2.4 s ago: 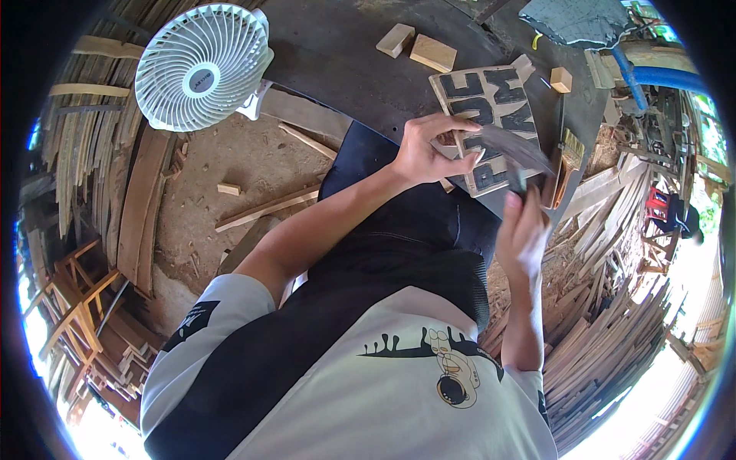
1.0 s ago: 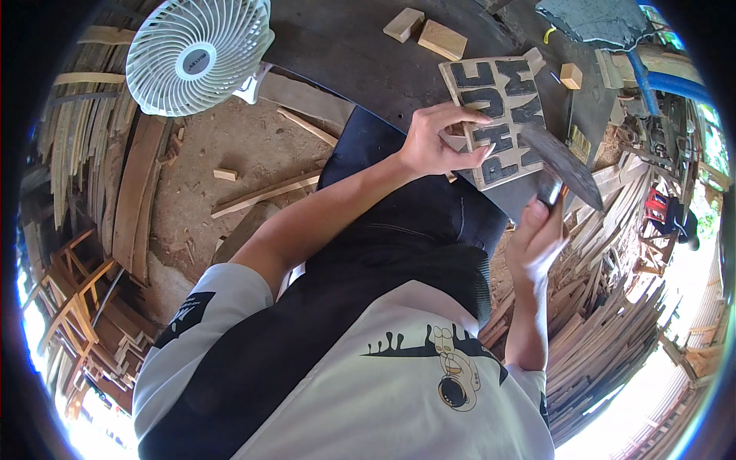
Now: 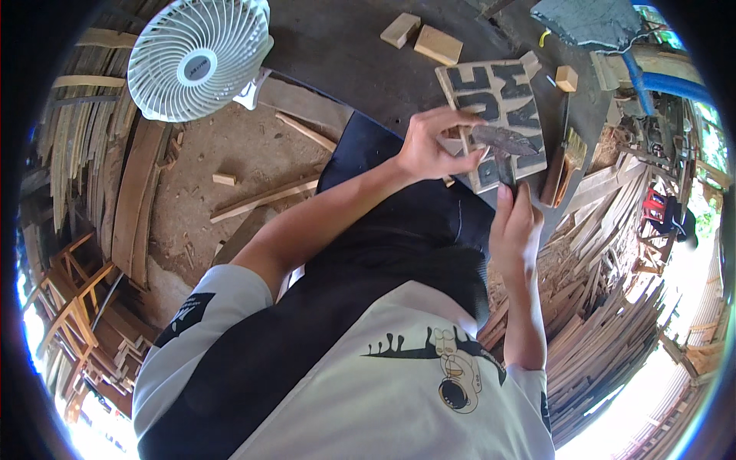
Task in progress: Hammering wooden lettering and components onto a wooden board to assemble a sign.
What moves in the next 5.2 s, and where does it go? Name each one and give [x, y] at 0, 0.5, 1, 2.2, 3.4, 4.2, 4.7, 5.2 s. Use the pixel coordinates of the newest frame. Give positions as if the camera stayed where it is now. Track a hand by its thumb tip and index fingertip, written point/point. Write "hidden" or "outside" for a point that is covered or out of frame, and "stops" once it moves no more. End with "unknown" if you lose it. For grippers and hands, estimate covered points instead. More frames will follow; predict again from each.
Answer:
hammer with dark handle: [505, 172] [540, 187] [517, 192] [547, 205] [522, 185] [542, 185] [555, 204] [573, 219]
left hand: [480, 154]/[481, 126] [482, 156]/[483, 121] [482, 167]/[469, 115] [483, 155]/[472, 114] stops
right hand: [511, 192]/[515, 191] [532, 196]/[530, 202] [511, 199]/[511, 196] [522, 197]/[525, 197] [501, 194]/[510, 201] [524, 189]/[529, 189] [538, 201]/[542, 196] [554, 214]/[533, 223]

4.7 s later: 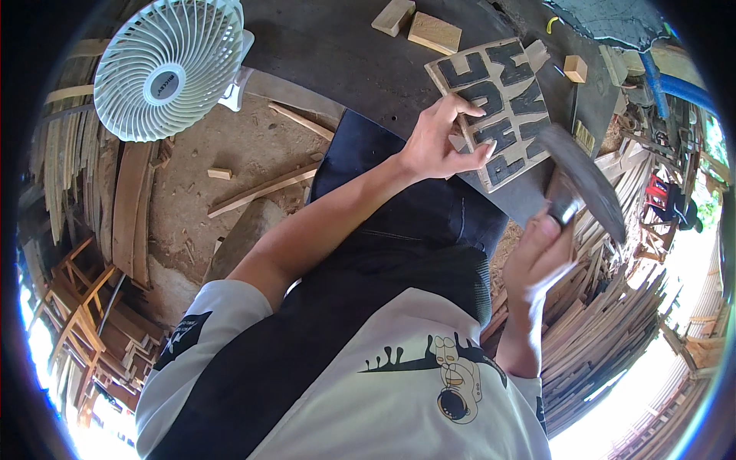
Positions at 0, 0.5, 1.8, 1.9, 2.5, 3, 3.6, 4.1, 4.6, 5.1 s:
hammer with dark handle: [562, 212] [580, 229] [525, 185] [507, 183] [539, 148] [545, 147] [538, 155] [537, 157] [546, 155] [531, 166]
wooden sign lettered PHUC NAM: [491, 110] [495, 110] [492, 107] [489, 106] [461, 74] [488, 80] stops
left hand: [490, 153]/[478, 113] [489, 151]/[479, 112] [486, 154]/[475, 107] [481, 158]/[471, 108] [460, 126]/[458, 98] [480, 127]/[485, 80] [469, 118]/[478, 86] [430, 98]/[381, 47] [468, 108]/[459, 111] [473, 113]/[473, 118]
right hand: [545, 209]/[548, 201] [561, 224]/[538, 229] [505, 193]/[516, 190] [497, 190]/[502, 193] [518, 124]/[512, 132] [533, 114]/[530, 125] [521, 122]/[524, 144] [520, 131]/[520, 146] [529, 136]/[531, 160] [524, 171]/[528, 192]

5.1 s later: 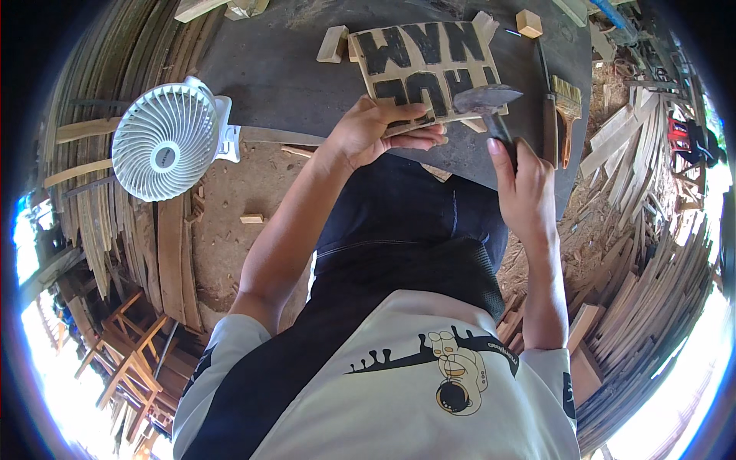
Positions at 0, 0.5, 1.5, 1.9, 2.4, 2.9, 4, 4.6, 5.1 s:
hammer with dark handle: [501, 136] [527, 137] [494, 137] [492, 136] [531, 132] [553, 133] [491, 139] [583, 142] [495, 136]
right hand: [493, 143]/[509, 164] [510, 147]/[523, 162] [481, 143]/[498, 157] [479, 141]/[494, 159] [512, 140]/[523, 159] [524, 136]/[533, 158] [481, 148]/[495, 165] [549, 145]/[549, 164] [485, 142]/[501, 158]

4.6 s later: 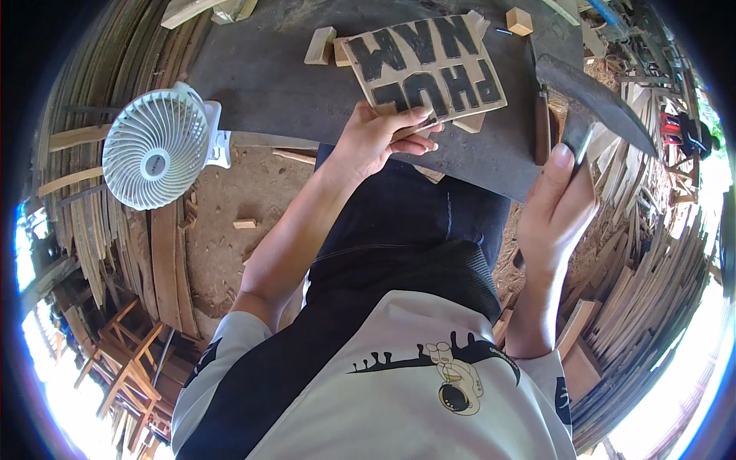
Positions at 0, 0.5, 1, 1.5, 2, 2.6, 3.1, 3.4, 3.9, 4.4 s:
hammer with dark handle: [573, 140] [485, 137] [523, 139] [537, 146] [498, 158] [557, 161] [480, 155] [483, 147] [512, 150] [530, 105]
left hand: [423, 108]/[428, 109] [426, 111]/[430, 113] [428, 110]/[429, 109] [420, 116]/[425, 115] [426, 119]/[427, 117] [431, 115]/[434, 114] [432, 115]/[434, 111] [427, 119]/[430, 113] [426, 115]/[428, 113] [385, 105]/[404, 104]
right hand: [539, 144]/[539, 163] [475, 143]/[491, 159] [509, 152]/[516, 173] [528, 157]/[529, 180] [489, 168]/[499, 187] [527, 160]/[533, 173] [466, 162]/[484, 173] [472, 157]/[488, 175] [499, 159]/[508, 180] [519, 98]/[528, 109]

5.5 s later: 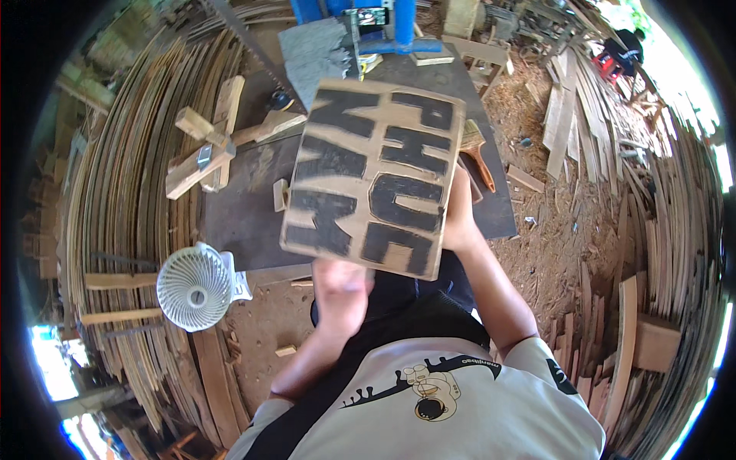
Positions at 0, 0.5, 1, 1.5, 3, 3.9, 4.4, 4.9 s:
wooden sign lettered PHUC NAM: [375, 176] [381, 202] [389, 217] [376, 213] [521, 189] [552, 199] [487, 281] [375, 277]
left hand: [356, 268]/[348, 218] [359, 200]/[380, 180] [367, 203]/[391, 189] [348, 188]/[328, 160] [495, 309]/[465, 205] [459, 227]/[461, 202] [462, 285]/[476, 203] [359, 303]/[335, 229]
right hand: [394, 205]/[399, 161] [407, 230]/[405, 184] [413, 241]/[410, 195] [418, 224]/[410, 182] [514, 173]/[504, 156] [522, 166]/[500, 177] [496, 217]/[473, 197] [375, 222]/[367, 191]

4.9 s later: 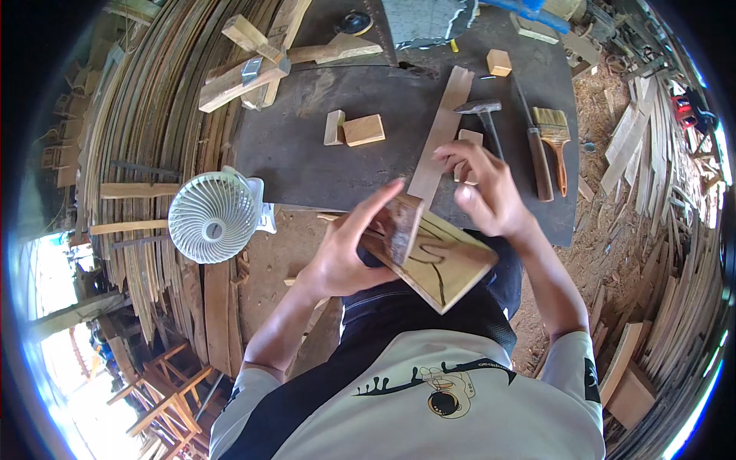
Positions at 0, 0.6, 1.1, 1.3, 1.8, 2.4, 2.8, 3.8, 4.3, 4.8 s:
wooden sign lettered PHUC NAM: [430, 253] [409, 180] [449, 130] [447, 127] [449, 134] [447, 132] [448, 123] [385, 110] stops
tan rectangular wooden block: [363, 130] [363, 130] [363, 130] [363, 130] [363, 130] [363, 130] [363, 130] [349, 151] stops
left hand: [402, 274]/[401, 187] [412, 223]/[377, 181] [423, 181]/[403, 159] [419, 179]/[401, 154] [423, 182]/[405, 157] [420, 183]/[406, 158] [368, 145]/[353, 108] [363, 164]/[349, 138] stops
right hand: [450, 193]/[446, 152] [443, 172]/[445, 151] [475, 167]/[487, 149] [471, 167]/[482, 150] [469, 172]/[474, 164] [468, 173]/[471, 166] [468, 163]/[469, 151] [403, 149]/[408, 125] [404, 159]/[408, 124] [413, 167]/[415, 140]

